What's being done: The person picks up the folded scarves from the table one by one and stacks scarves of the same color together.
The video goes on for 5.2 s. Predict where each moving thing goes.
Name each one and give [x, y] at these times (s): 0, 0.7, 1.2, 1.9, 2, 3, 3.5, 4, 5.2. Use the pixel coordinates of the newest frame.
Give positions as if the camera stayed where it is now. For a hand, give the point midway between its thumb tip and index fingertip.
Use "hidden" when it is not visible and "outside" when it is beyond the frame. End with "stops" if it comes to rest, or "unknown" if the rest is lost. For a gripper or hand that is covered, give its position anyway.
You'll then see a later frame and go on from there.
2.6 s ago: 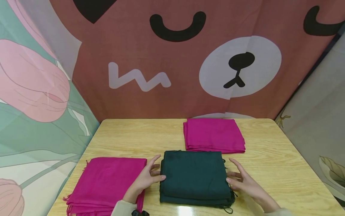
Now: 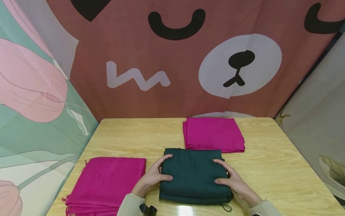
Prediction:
folded dark green scarf: [195, 175] [195, 173] [194, 172] [191, 165] [190, 164] [185, 151] [181, 146] [174, 139] [165, 130]
left hand: [174, 167] [174, 166] [173, 164] [169, 157] [169, 156] [163, 142] [159, 138] [153, 133] [145, 123]
right hand: [215, 170] [216, 169] [216, 167] [212, 160] [212, 159] [206, 144] [201, 138] [194, 131] [183, 123]

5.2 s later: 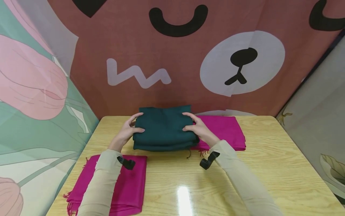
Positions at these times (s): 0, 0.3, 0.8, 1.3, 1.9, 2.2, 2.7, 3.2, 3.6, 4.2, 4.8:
folded dark green scarf: [165, 128] [162, 127] [158, 126] [156, 128] [157, 131] stops
left hand: [145, 122] [142, 120] [139, 119] [140, 121] [139, 125] [135, 126] [131, 127] [132, 129] [137, 131] [144, 138] [152, 145]
right hand: [184, 121] [180, 120] [174, 120] [173, 123] [173, 126] [175, 127] [180, 127] [185, 128] [190, 130] [197, 136] [204, 145]

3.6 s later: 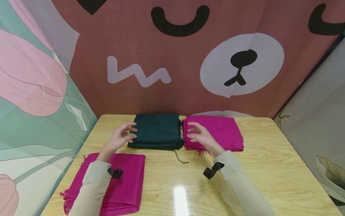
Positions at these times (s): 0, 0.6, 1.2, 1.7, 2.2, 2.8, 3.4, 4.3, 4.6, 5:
left hand: [136, 130] [144, 137] [152, 144] [158, 143] [169, 140] [178, 130] [185, 122] [192, 120] stops
right hand: [189, 129] [196, 136] [203, 145] [212, 148] [222, 145] [231, 137] [237, 129] [241, 125] [243, 125] [242, 128]

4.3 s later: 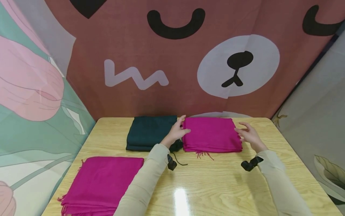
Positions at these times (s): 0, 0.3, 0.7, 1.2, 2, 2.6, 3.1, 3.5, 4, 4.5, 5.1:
left hand: [190, 122] [190, 122] [191, 125] [191, 125] [192, 127] [195, 127] [195, 131] [195, 130] [196, 129] stops
right hand: [239, 125] [241, 125] [240, 129] [236, 129] [236, 126] [231, 128] [232, 131] [232, 131] [234, 130] [236, 130] [238, 129]

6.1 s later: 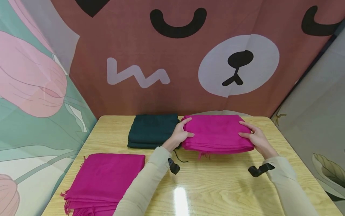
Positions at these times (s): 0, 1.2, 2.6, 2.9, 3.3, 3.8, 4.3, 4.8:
folded magenta scarf: [217, 134] [215, 139] [209, 157] [208, 161] [205, 165] [201, 171] [198, 178] [196, 181]
left hand: [195, 126] [190, 131] [182, 149] [181, 153] [178, 159] [175, 166] [173, 171] [172, 175]
right hand: [241, 127] [242, 132] [240, 153] [239, 157] [237, 162] [233, 168] [228, 175] [226, 180]

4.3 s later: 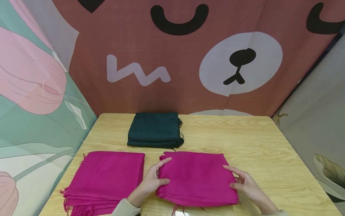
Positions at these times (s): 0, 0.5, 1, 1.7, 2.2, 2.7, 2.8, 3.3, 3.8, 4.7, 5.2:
left hand: [173, 170] [171, 174] [168, 178] [157, 178] [150, 171] [142, 168] [140, 167] [133, 164] [127, 162] [114, 156] [106, 156]
right hand: [228, 175] [226, 179] [227, 183] [235, 181] [230, 174] [222, 169] [220, 167] [208, 164] [198, 163] [177, 162] [167, 161]

